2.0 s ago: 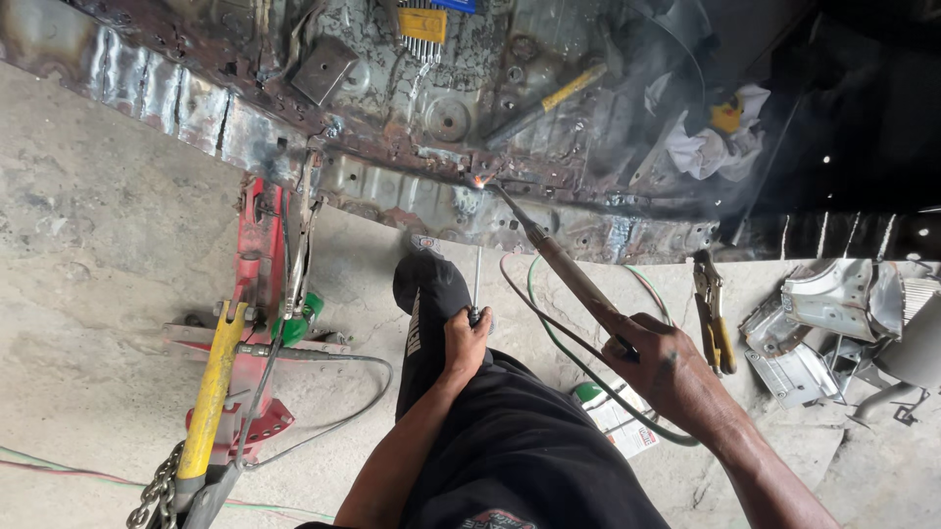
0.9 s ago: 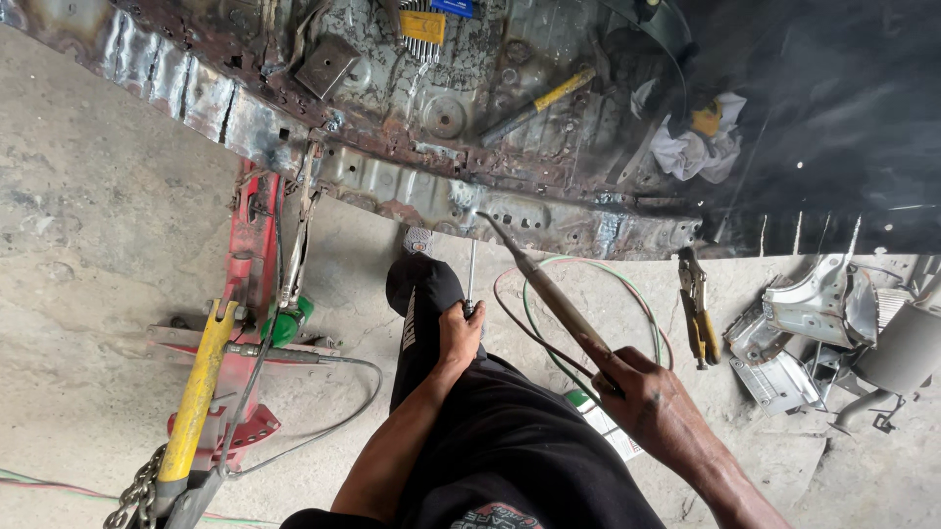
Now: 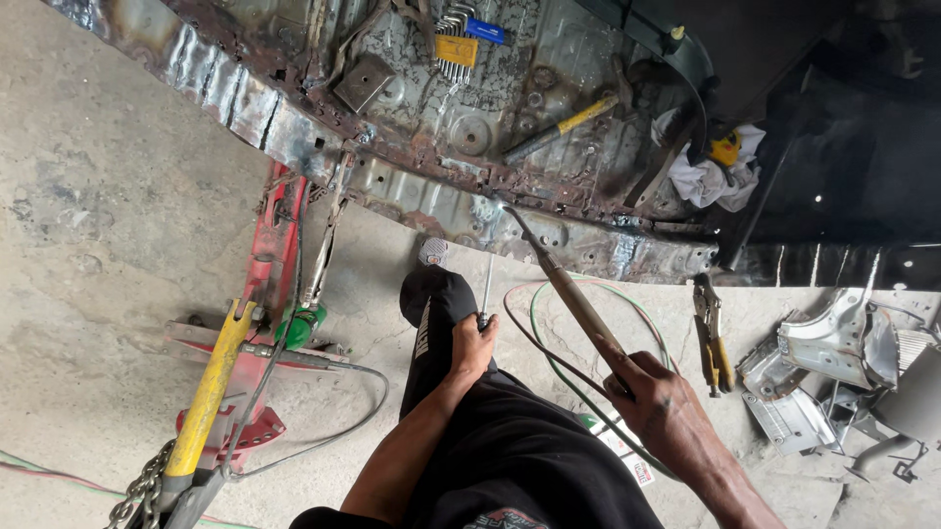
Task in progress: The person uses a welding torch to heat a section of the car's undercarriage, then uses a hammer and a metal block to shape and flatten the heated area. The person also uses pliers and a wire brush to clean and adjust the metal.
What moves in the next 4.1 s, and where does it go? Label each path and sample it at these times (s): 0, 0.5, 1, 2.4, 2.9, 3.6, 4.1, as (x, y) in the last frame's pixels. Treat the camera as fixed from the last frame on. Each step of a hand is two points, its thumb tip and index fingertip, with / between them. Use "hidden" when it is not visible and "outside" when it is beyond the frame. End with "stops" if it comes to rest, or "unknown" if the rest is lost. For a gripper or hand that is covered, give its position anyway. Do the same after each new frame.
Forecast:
brass welding torch: (575, 301) (576, 331) (587, 303) (539, 268) (541, 267) (536, 269) (544, 273)
right hand: (607, 388)/(594, 334) (618, 421)/(600, 361) (619, 397)/(608, 339) (580, 350)/(567, 300) (586, 346)/(569, 296) (581, 347)/(562, 297) (592, 355)/(572, 301)

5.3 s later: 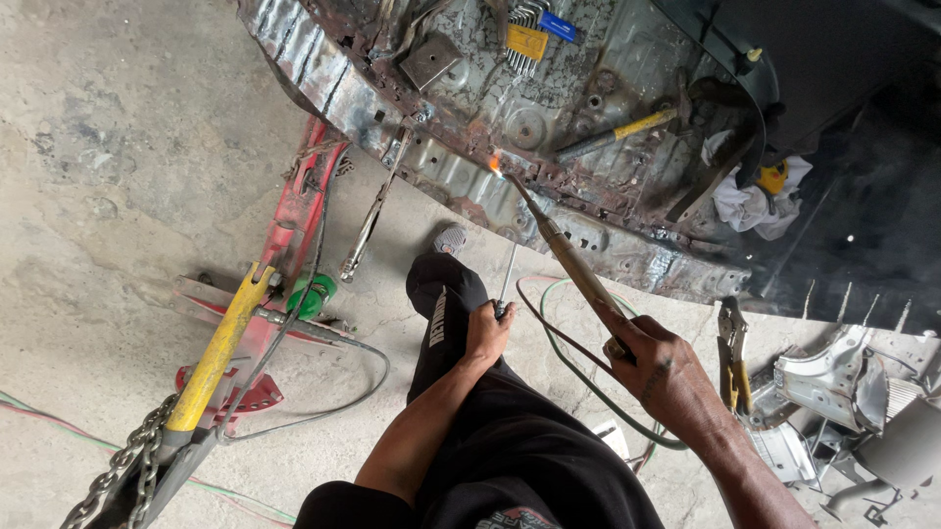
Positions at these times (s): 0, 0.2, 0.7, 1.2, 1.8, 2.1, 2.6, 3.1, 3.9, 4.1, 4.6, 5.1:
brass welding torch: (572, 264) (569, 289) (579, 277) (566, 311) (575, 263) (577, 250) (581, 259) (574, 268) (579, 263) (578, 256) (587, 246) (596, 236)
long black-handled screwdriver: (503, 289) (503, 290) (502, 289) (502, 290) (501, 289) (499, 291) (497, 294) (494, 289) (499, 295) (495, 297) (478, 294) (459, 301)
left hand: (517, 303)/(504, 317) (515, 304)/(503, 317) (515, 303)/(502, 317) (515, 302)/(504, 316) (514, 303)/(502, 319) (513, 304)/(499, 323) (508, 309)/(497, 326) (510, 305)/(499, 324) (516, 314)/(503, 327) (512, 321)/(509, 328) (501, 315)/(492, 327) (486, 329)/(484, 338)
right hand: (608, 356)/(595, 298) (608, 372)/(591, 315) (612, 363)/(599, 309) (606, 391)/(587, 337) (611, 345)/(595, 294) (611, 325)/(602, 286) (613, 334)/(600, 292) (603, 359)/(592, 301) (623, 347)/(609, 305) (625, 343)/(611, 308) (642, 328)/(620, 279) (657, 293)/(630, 264)

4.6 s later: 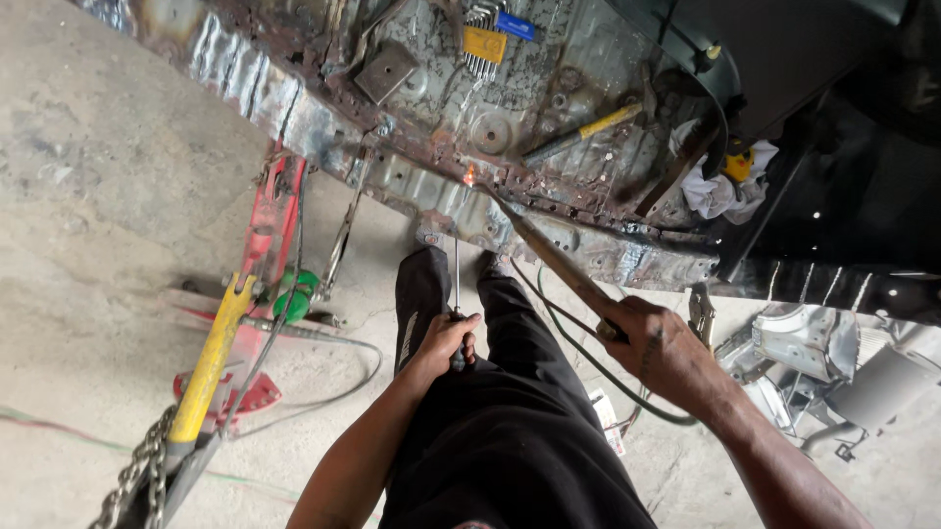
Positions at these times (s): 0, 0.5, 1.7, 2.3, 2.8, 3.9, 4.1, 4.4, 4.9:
brass welding torch: (553, 259) (561, 250) (550, 258) (562, 236) (550, 274) (564, 251) (554, 262) (552, 266) (559, 234)
long black-handled screwdriver: (456, 297) (437, 307) (384, 361) (387, 347) stops
left hand: (480, 315)/(472, 327) (465, 333)/(464, 341) (418, 379)/(419, 393) (421, 366)/(423, 380) stops
right hand: (608, 337)/(586, 289) (620, 305)/(596, 273) (615, 307)/(590, 277) (623, 295)/(597, 255) (611, 318)/(584, 290) (619, 307)/(593, 270) (618, 314)/(590, 282) (614, 320)/(588, 291) (615, 293)/(595, 252)

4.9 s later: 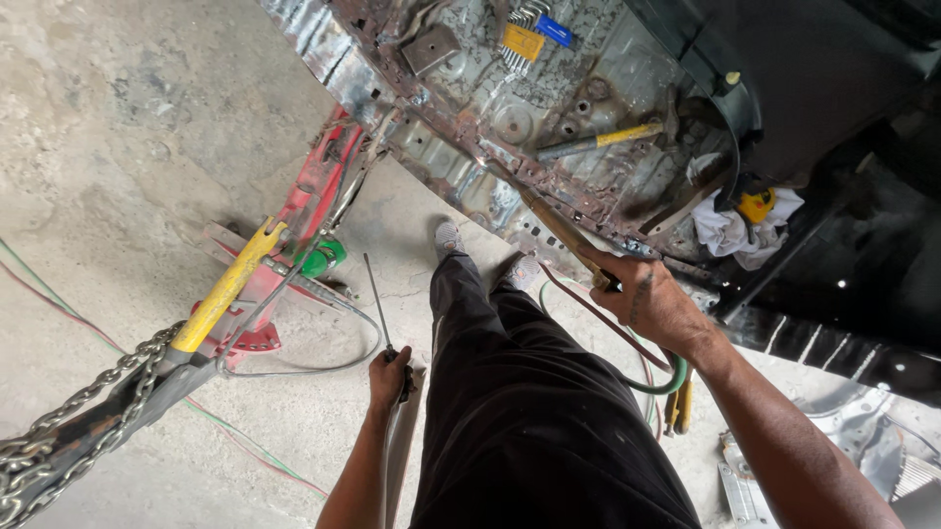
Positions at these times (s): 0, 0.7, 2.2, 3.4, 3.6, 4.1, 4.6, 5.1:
brass welding torch: (551, 223) (556, 217) (569, 224) (565, 201) (565, 199) (555, 216) (552, 221) (542, 234)
long black-handled screwdriver: (381, 317) (384, 312) (430, 279) (422, 297) (422, 294) (428, 288) (425, 300) (425, 300)
left hand: (409, 344)/(407, 359) (411, 345)/(409, 358) (458, 317)/(450, 333) (453, 327)/(451, 344) (454, 326)/(451, 343) (462, 321)/(459, 338) (454, 329)/(451, 345) (453, 329)/(451, 344)
right hand: (593, 291)/(582, 249) (601, 276)/(589, 251) (619, 268)/(590, 248) (621, 246)/(595, 226) (613, 242)/(593, 217) (606, 270)/(592, 243) (605, 264)/(588, 248) (609, 269)/(572, 258)

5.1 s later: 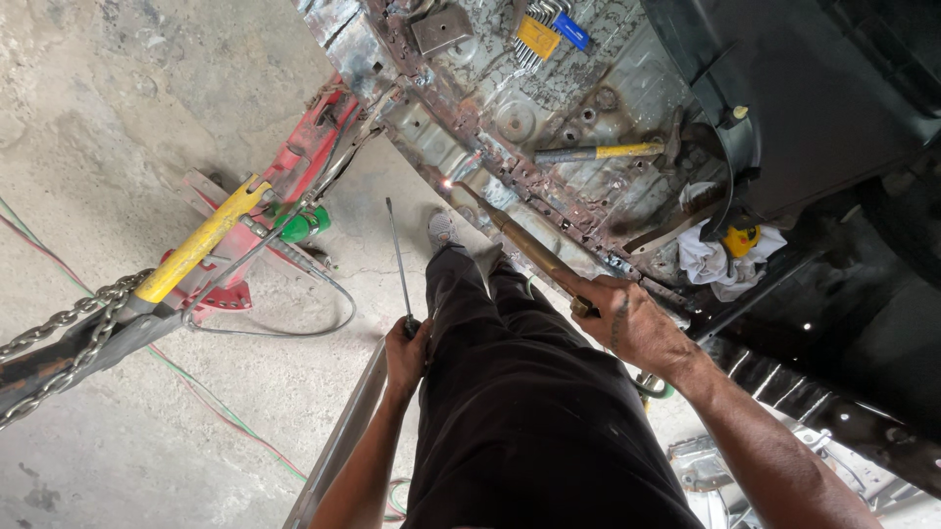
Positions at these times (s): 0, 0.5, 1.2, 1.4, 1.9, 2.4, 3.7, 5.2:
brass welding torch: (529, 245) (549, 228) (548, 225) (543, 231) (550, 218) (547, 225) (548, 215) (533, 245)
right hand: (589, 293)/(556, 272) (610, 281)/(580, 260) (594, 282)/(581, 256) (602, 284)/(577, 266) (590, 280)/(583, 247) (594, 285)/(581, 260) (613, 263)/(581, 242) (582, 291)/(561, 274)

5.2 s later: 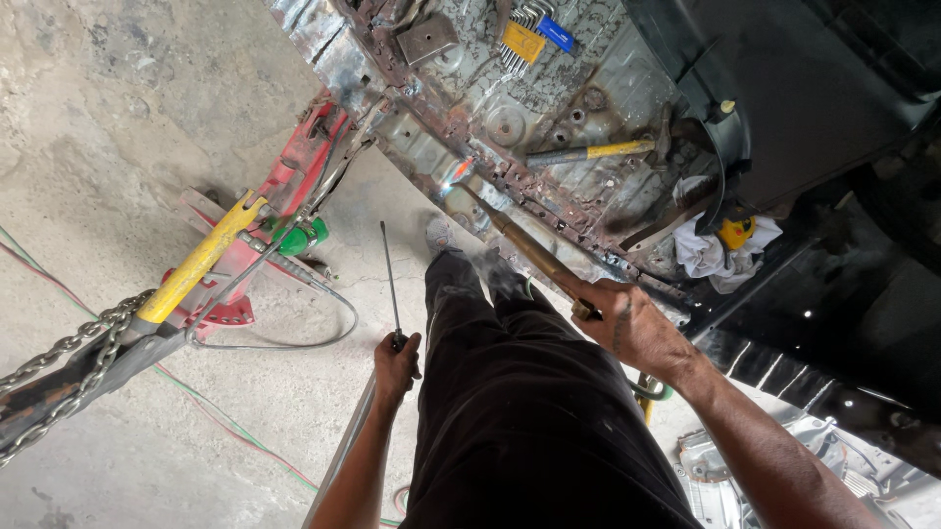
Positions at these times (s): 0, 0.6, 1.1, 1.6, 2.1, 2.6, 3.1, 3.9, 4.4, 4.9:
brass welding torch: (531, 248) (532, 245) (530, 245) (527, 246) (534, 239) (539, 229) (541, 218) (535, 226) (533, 242) (534, 249)
long black-handled screwdriver: (394, 301) (397, 301) (395, 302) (395, 304) (391, 307) (390, 310) (390, 309) (383, 168) hidden hidden
left hand: (419, 334)/(411, 348) (420, 335)/(414, 349) (420, 337)/(413, 350) (419, 338)/(412, 351) (416, 340)/(409, 353) (414, 342)/(407, 356) (414, 344)/(408, 357) (385, 234)/(368, 218) (399, 9)/outside (373, 85)/(380, 81)
right hand: (583, 293)/(561, 276) (592, 291)/(566, 271) (581, 293)/(558, 274) (588, 295)/(562, 274) (588, 292)/(568, 272) (582, 289)/(572, 256) (579, 288)/(570, 245) (577, 286)/(565, 264) (562, 313)/(560, 298) (563, 317)/(559, 287)

